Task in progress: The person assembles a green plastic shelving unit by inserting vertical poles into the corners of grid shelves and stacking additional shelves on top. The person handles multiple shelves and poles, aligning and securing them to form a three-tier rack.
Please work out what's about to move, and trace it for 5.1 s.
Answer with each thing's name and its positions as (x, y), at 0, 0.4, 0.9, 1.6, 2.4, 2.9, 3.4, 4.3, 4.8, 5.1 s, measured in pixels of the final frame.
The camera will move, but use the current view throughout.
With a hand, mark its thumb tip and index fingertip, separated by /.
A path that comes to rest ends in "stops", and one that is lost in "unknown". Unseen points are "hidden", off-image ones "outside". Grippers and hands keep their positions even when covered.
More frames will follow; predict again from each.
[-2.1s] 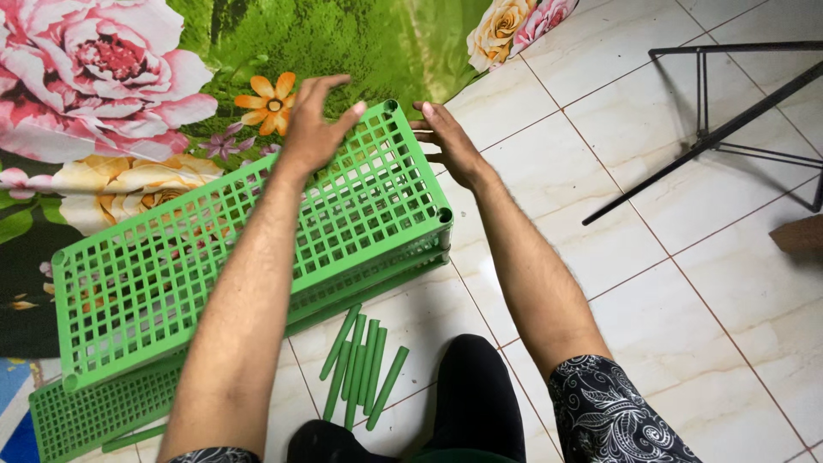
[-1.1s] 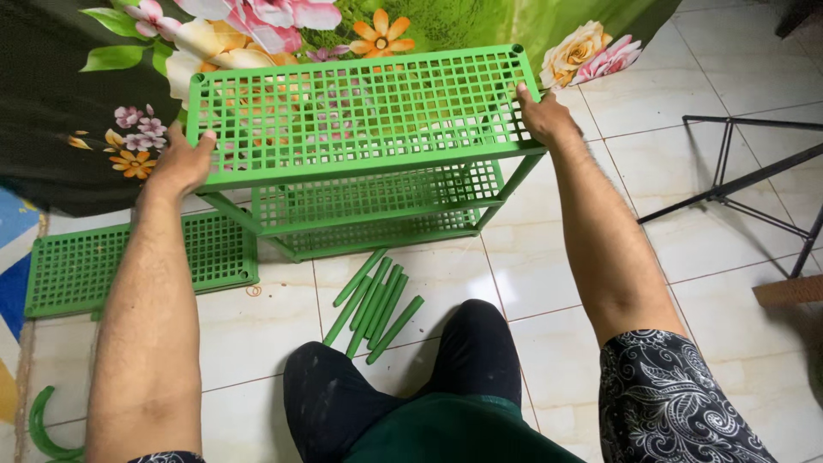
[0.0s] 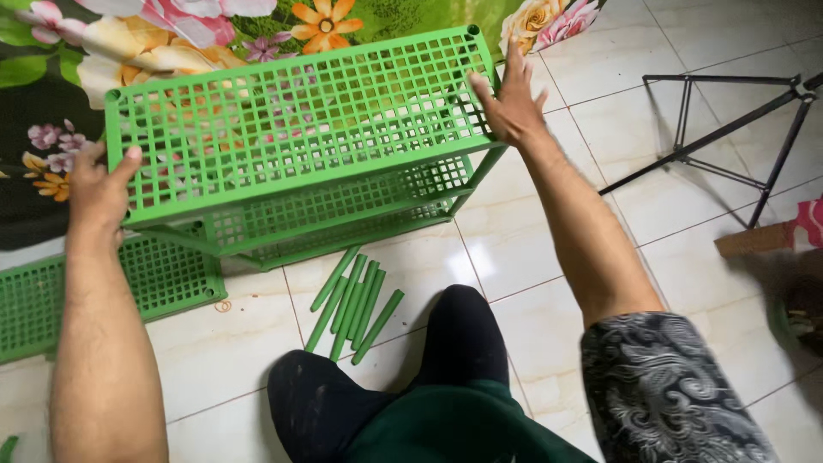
green three-tier plastic rack: (309, 148) (335, 151) (336, 145) (343, 139) (308, 147) (309, 157) (318, 161) (357, 198) (367, 182) (362, 186)
left hand: (142, 158)/(124, 148) (171, 222)/(180, 207) (207, 227)/(202, 219) (165, 139)/(169, 129) (118, 152)/(124, 141) (124, 164)/(130, 160) (153, 258)/(193, 240) (202, 253)/(184, 233) (238, 287)/(202, 248) (210, 278)/(178, 235)
right hand: (471, 71)/(520, 32) (269, 99)/(297, 31) (60, 227)/(52, 151) outside outside (447, 3)/outside (454, 213)/(464, 172) (495, 170)/(493, 167) (510, 146)/(507, 142) (517, 161)/(518, 155)

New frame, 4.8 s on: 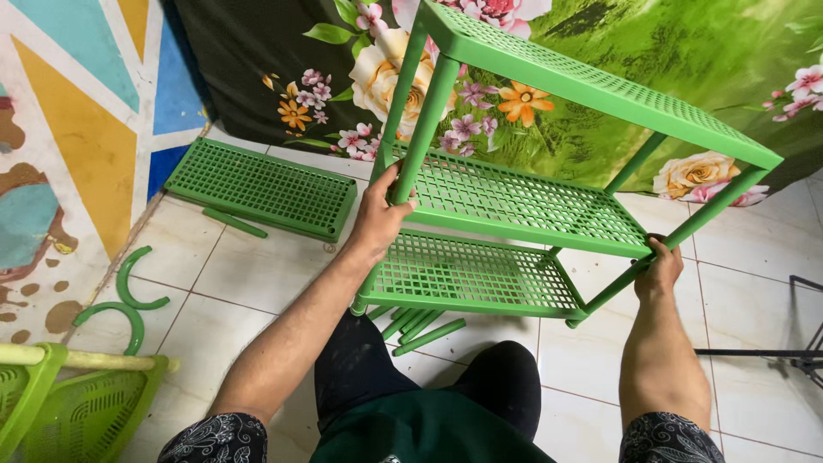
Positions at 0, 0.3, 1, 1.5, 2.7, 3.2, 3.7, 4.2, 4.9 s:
green three-tier plastic rack: (527, 193) (521, 194) (505, 180) (483, 166) (510, 210) (516, 204) (512, 188) (566, 169) (528, 179)
left hand: (414, 204)/(410, 166) (393, 191)/(396, 152) (390, 155)/(388, 131) (427, 184)/(394, 186) (450, 141)/(452, 139) (449, 135)/(449, 132) (477, 130)/(491, 142) (473, 208)/(447, 170) (420, 182)/(414, 150)
right hand: (653, 236)/(652, 231) (652, 251)/(656, 247) (580, 281)/(586, 279) (616, 263)/(609, 255) (564, 210)/(548, 219) (560, 209)/(545, 214) (566, 230)/(552, 218) (535, 202)/(560, 205) (554, 260)/(553, 258)

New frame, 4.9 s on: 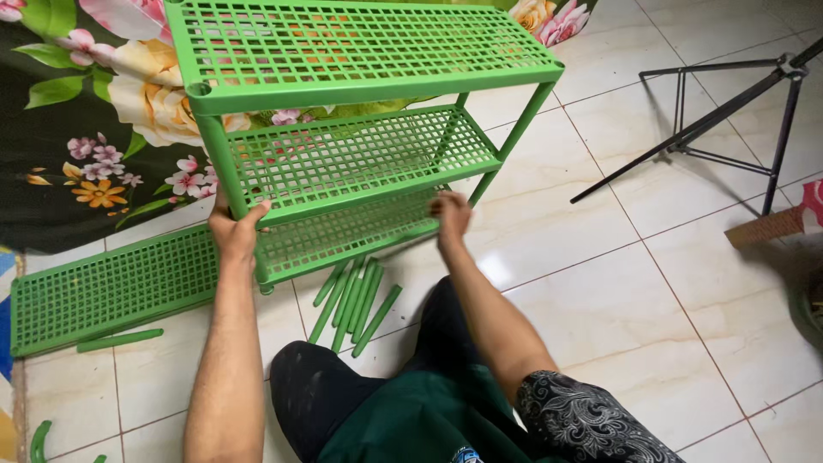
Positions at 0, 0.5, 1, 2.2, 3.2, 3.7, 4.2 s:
green three-tier plastic rack: (366, 141) (358, 154) (375, 162) (323, 129) (364, 138) (364, 145) (361, 164)
left hand: (267, 206)/(241, 180) (251, 205)/(238, 194) (229, 212)/(224, 212) (205, 231)/(187, 190) (257, 231)/(237, 202) (267, 228)/(246, 207) (148, 176)/(127, 165)
right hand: (444, 195)/(443, 194) (512, 157)/(488, 171) (526, 152)/(511, 162) (515, 144)/(503, 146) (503, 155)/(485, 155) (487, 159)/(474, 160) (507, 47)/(526, 46)

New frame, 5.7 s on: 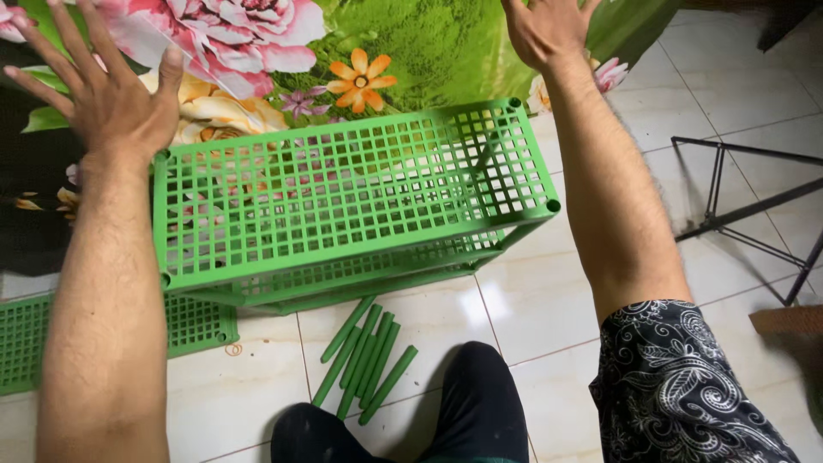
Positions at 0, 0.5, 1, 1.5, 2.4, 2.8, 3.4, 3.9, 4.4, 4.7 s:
green plastic pole: (388, 385) (388, 385) (388, 385) (388, 385) (388, 385) (418, 402) (368, 319) (409, 308) (374, 267) (390, 280)
left hand: (183, 61)/(91, 14) (215, 98)/(123, 40) (227, 224)/(91, 137) unknown

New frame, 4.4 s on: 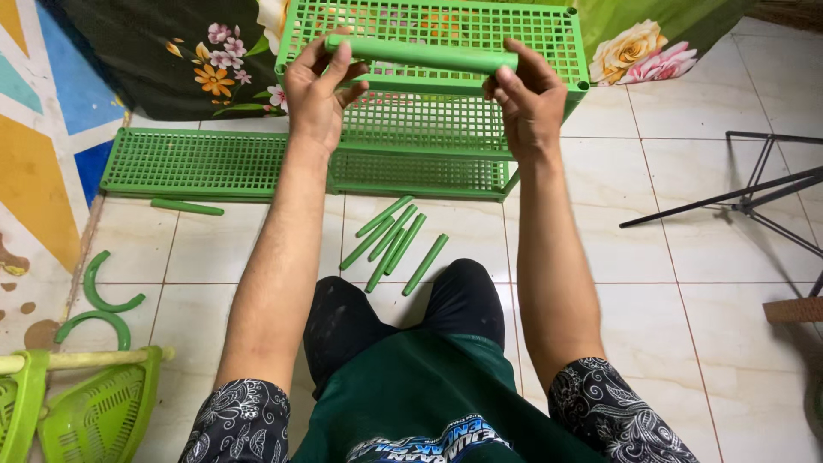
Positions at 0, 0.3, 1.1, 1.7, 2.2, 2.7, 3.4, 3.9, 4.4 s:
green plastic pole: (422, 55) (431, 61) (459, 91) (628, 68) (611, 63) (602, 50) (597, 48) (595, 49) hidden
left hand: (348, 48)/(347, 40) (347, 71)/(357, 84) (392, 92)/(390, 115) (557, 106)/(562, 89) (559, 101)/(567, 92) (582, 90)/(581, 81) (576, 95)/(571, 85) (561, 116)/(563, 97) (560, 112)/(565, 91)
right hand: (500, 76)/(504, 50) (501, 50)/(506, 20) (535, 67)/(524, 80) outside/(723, 6) outside outside/(624, 3) outside/(620, 0) outside/(612, 14) unknown

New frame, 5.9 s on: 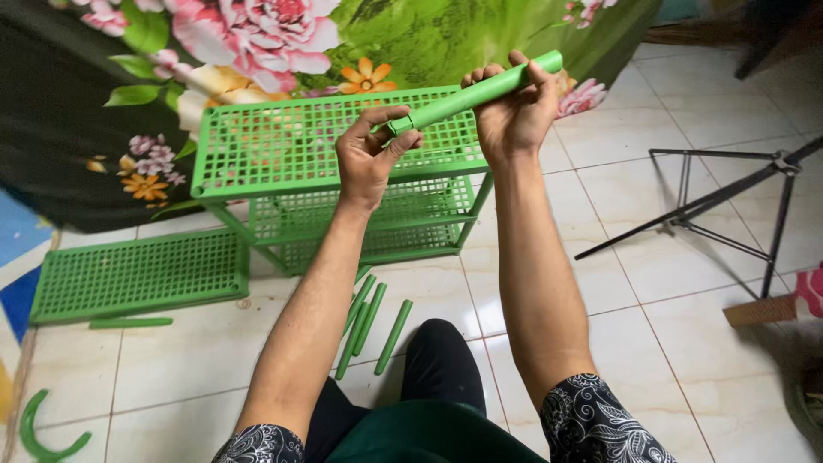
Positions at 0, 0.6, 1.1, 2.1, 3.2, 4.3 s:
green plastic pole: (476, 94) (322, 161) (240, 128) (185, 153) (182, 133) (257, 91)
left hand: (416, 134)/(406, 106) (291, 192)/(272, 170) (213, 189)/(205, 169) (210, 197)/(194, 175) (239, 202)/(218, 178) (237, 191)/(187, 153)
right hand: (536, 63)/(513, 54) (375, 123)/(356, 134) (232, 116)/(243, 97) (177, 132)/(175, 120) (142, 102)/(169, 122) (289, 29)/(275, 44)

